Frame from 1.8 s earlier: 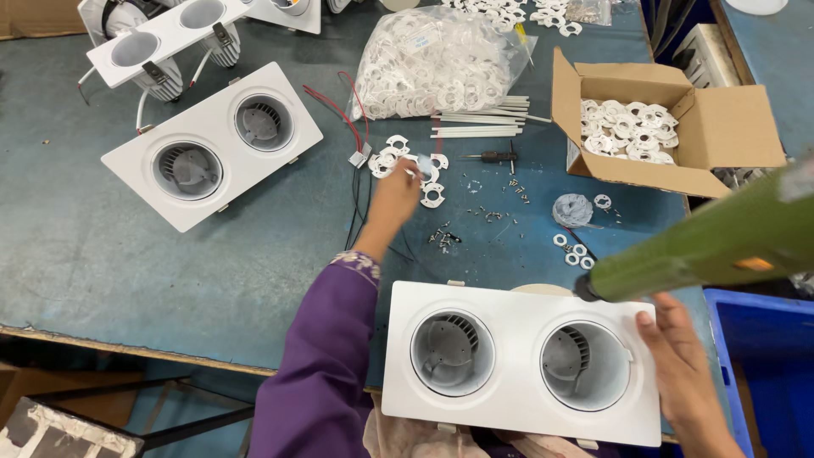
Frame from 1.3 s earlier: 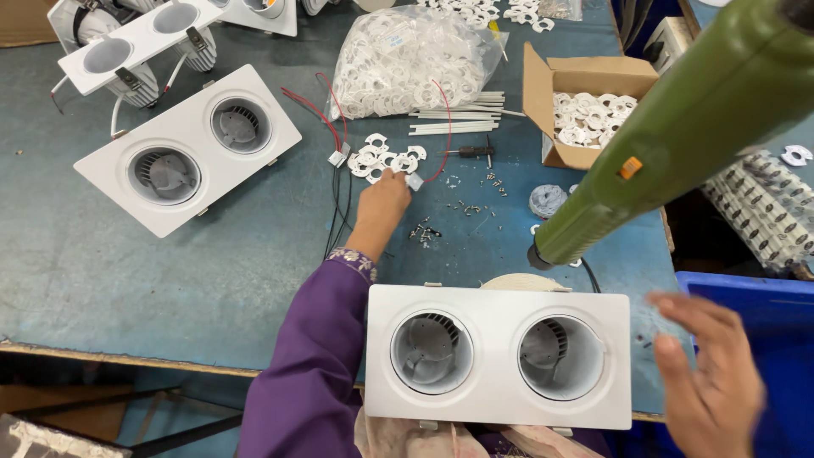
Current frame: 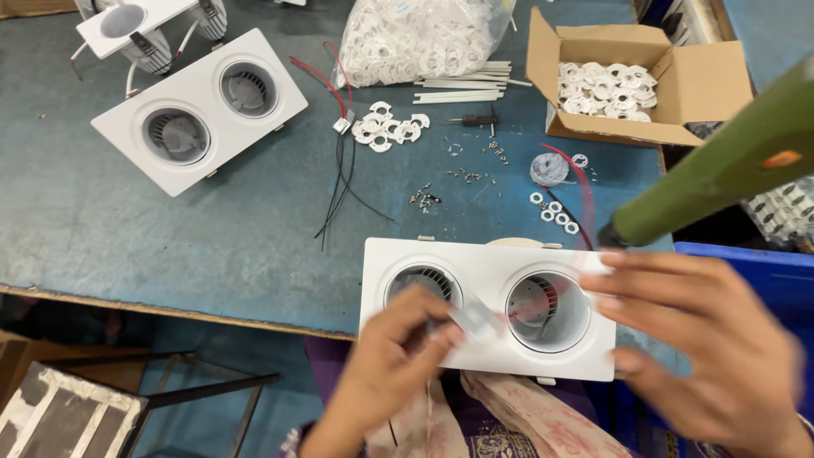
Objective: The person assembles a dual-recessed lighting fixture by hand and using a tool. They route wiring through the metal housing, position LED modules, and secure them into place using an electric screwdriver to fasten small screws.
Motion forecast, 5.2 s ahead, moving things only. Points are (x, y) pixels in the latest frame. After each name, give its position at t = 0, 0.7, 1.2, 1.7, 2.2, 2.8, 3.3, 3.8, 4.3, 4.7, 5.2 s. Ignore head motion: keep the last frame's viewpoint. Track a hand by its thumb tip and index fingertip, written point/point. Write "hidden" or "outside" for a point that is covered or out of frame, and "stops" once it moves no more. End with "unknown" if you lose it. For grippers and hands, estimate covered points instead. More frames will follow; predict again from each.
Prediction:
square LED chip with red and black wires: (474, 321) (548, 334) (682, 393) (531, 306) (524, 301) (524, 304) (512, 308) (512, 304) (506, 305) stops
white plastic LED holder ring: hidden hidden (545, 302) (498, 291) (521, 316) (519, 313) (515, 304) (514, 300) (506, 301) stops
left hand: (455, 336)/(454, 327) (495, 334)/(495, 316) (523, 328)/(539, 300) (484, 319)/(487, 290) (502, 332)/(501, 313) (501, 323)/(495, 302) (500, 320)/(494, 296) (490, 304)/(491, 283) (491, 325)/(491, 302) (492, 315)/(487, 297) (484, 306)/(484, 300)
right hand: (606, 351)/(605, 297) (571, 351)/(574, 333) (677, 399)/(676, 382) (554, 326)/(550, 311) (545, 327)/(545, 301) (546, 314)/(529, 303) (529, 322)/(522, 311) (528, 315)/(520, 303) (524, 313)/(516, 286) (521, 303)/(519, 301) (529, 318)/(520, 304)

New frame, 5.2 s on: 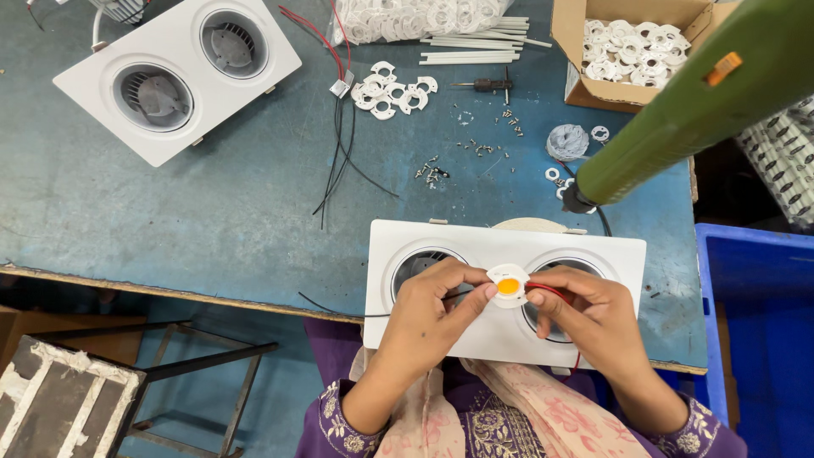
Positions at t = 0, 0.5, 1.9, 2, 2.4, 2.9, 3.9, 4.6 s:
square LED chip with red and black wires: (507, 286) (505, 285) (513, 309) (517, 325) (523, 346) (529, 361) (523, 361) (536, 345)
white plastic LED holder ring: (507, 285) (505, 283) (513, 309) (520, 330) (524, 351) (530, 366) (523, 362) (537, 349)
left hand: (490, 291)/(489, 283) (491, 292)/(485, 280) (495, 314)/(487, 297) (492, 334)/(494, 322) (489, 350)/(502, 346) (496, 357)/(505, 359) (529, 412)/(526, 320) (504, 355)/(517, 334)
right hand: (535, 299)/(526, 284) (526, 302)/(522, 285) (532, 310)/(526, 298) (540, 315)/(540, 314) (544, 344)/(545, 341) (540, 366)/(547, 352) (544, 362)/(547, 341) (556, 339)/(550, 333)

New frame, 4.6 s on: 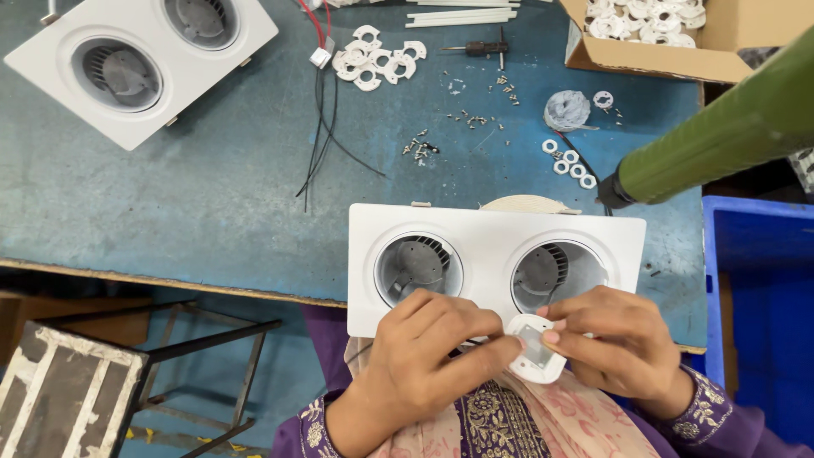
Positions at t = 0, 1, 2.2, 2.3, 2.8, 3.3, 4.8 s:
square LED chip with red and black wires: (534, 346) (528, 345) (481, 315) (484, 316) (488, 319) (479, 323) (469, 322)
white plastic LED holder ring: (535, 350) (528, 349) (480, 319) (482, 320) (486, 325) (477, 327) (468, 326)
left hand: (498, 360)/(512, 339) (498, 351)/(505, 335) (460, 318)/(459, 306) (461, 318)/(462, 306) (464, 325)/(462, 312) (456, 325)/(454, 315) (446, 327)/(446, 313)
right hand: (556, 333)/(549, 331) (562, 375)/(577, 327) (586, 103)/(591, 101) (581, 105)/(584, 103) (601, 110)/(599, 107) (609, 102)/(605, 103) (603, 99)/(603, 96)

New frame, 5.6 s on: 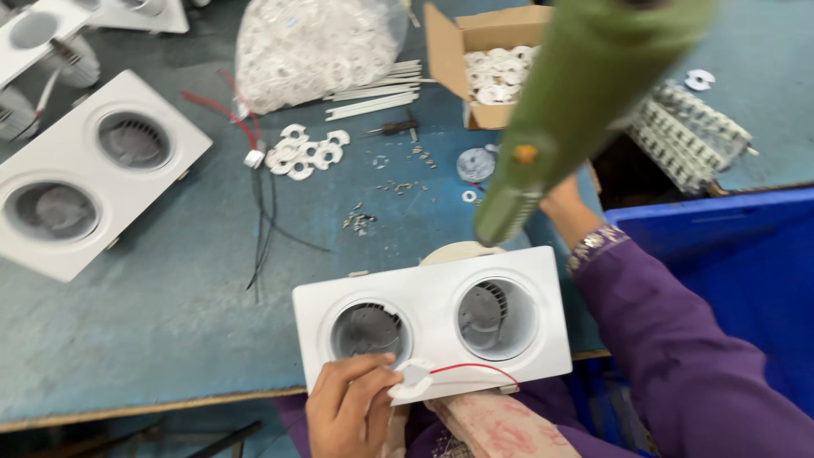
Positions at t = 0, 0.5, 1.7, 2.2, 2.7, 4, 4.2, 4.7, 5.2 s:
square LED chip with red and black wires: (413, 377) (413, 375) (427, 373) (470, 380) (456, 384) stops
white plastic LED holder ring: (411, 380) (412, 379) (425, 377) (470, 384) (457, 388) stops
thin paste applicator stick: hidden hidden hidden (506, 350) (484, 376) (474, 383) (479, 385) (473, 369) (474, 369)
left hand: (388, 385)/(392, 372) (395, 382)/(393, 372) (408, 376)/(408, 366) (448, 382)/(444, 376) (434, 391)/(428, 385) (430, 399)/(431, 388) stops
right hand: (545, 142)/(532, 137) (511, 160)/(508, 162) (560, 188)/(561, 184) (552, 338)/(551, 334) (540, 357)/(534, 346) (535, 361)/(539, 357) (548, 353)/(552, 353) (538, 340)/(533, 333) (539, 344)/(536, 337)

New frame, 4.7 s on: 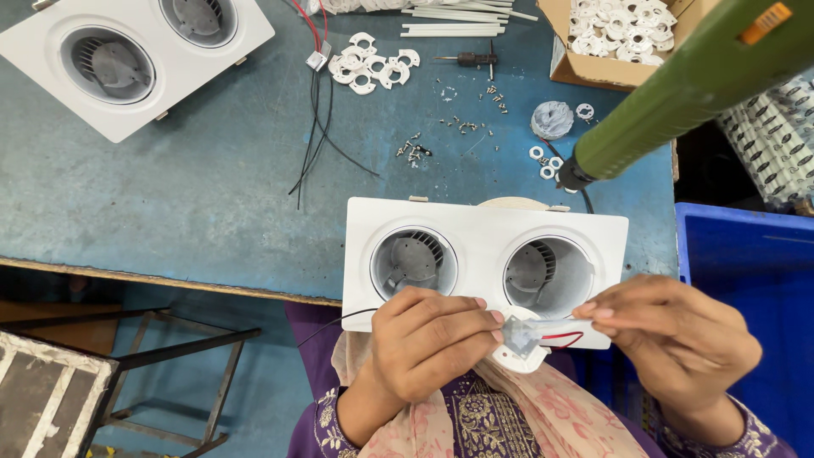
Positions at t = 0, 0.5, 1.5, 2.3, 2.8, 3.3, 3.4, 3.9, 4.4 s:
square LED chip with red and black wires: (520, 336) (520, 335) (519, 335) (508, 324) (504, 311) (536, 299) (538, 300) (535, 291) (538, 285)
white plastic LED holder ring: (520, 340) (520, 340) (519, 339) (506, 328) (504, 315) (536, 305) (537, 304) (535, 293) (538, 283)
thin paste applicator stick: (553, 323) (556, 323) (563, 329) (564, 185) (564, 132) stops
left hand: (488, 346)/(492, 331) (488, 346)/(492, 331) (485, 345)/(492, 330) (481, 322)/(480, 317) (485, 309)/(481, 304) (516, 303)/(513, 291) (520, 304)/(513, 292) (520, 302)/(516, 291) (515, 290)/(513, 282)
right hand: (604, 313)/(604, 304) (607, 316)/(608, 308) (610, 319)/(614, 310) (628, 165)/(627, 158) (608, 149)/(621, 128) (554, 314)/(566, 297) (556, 311)/(565, 296) (556, 298)/(564, 290) (560, 290)/(564, 285)

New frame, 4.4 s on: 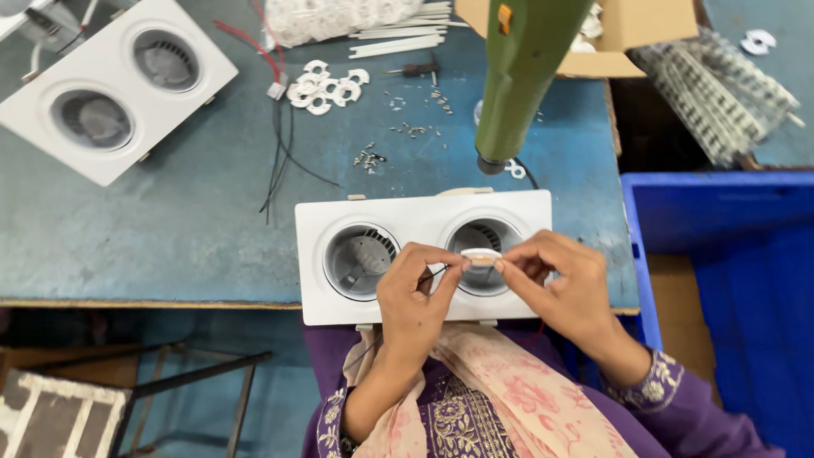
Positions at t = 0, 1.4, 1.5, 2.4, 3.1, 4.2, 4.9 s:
left hand: (461, 266)/(457, 260) (458, 249)/(460, 244) (458, 249)/(460, 244) (467, 256)/(467, 247) (463, 257)/(465, 252) (464, 262)/(467, 255) (479, 264)/(479, 253)
right hand: (504, 263)/(508, 259) (497, 279)/(500, 258) (493, 293)/(500, 263) (467, 324)/(483, 268) (492, 314)/(480, 283) (530, 184)/(533, 171) (401, 169)/(396, 163)

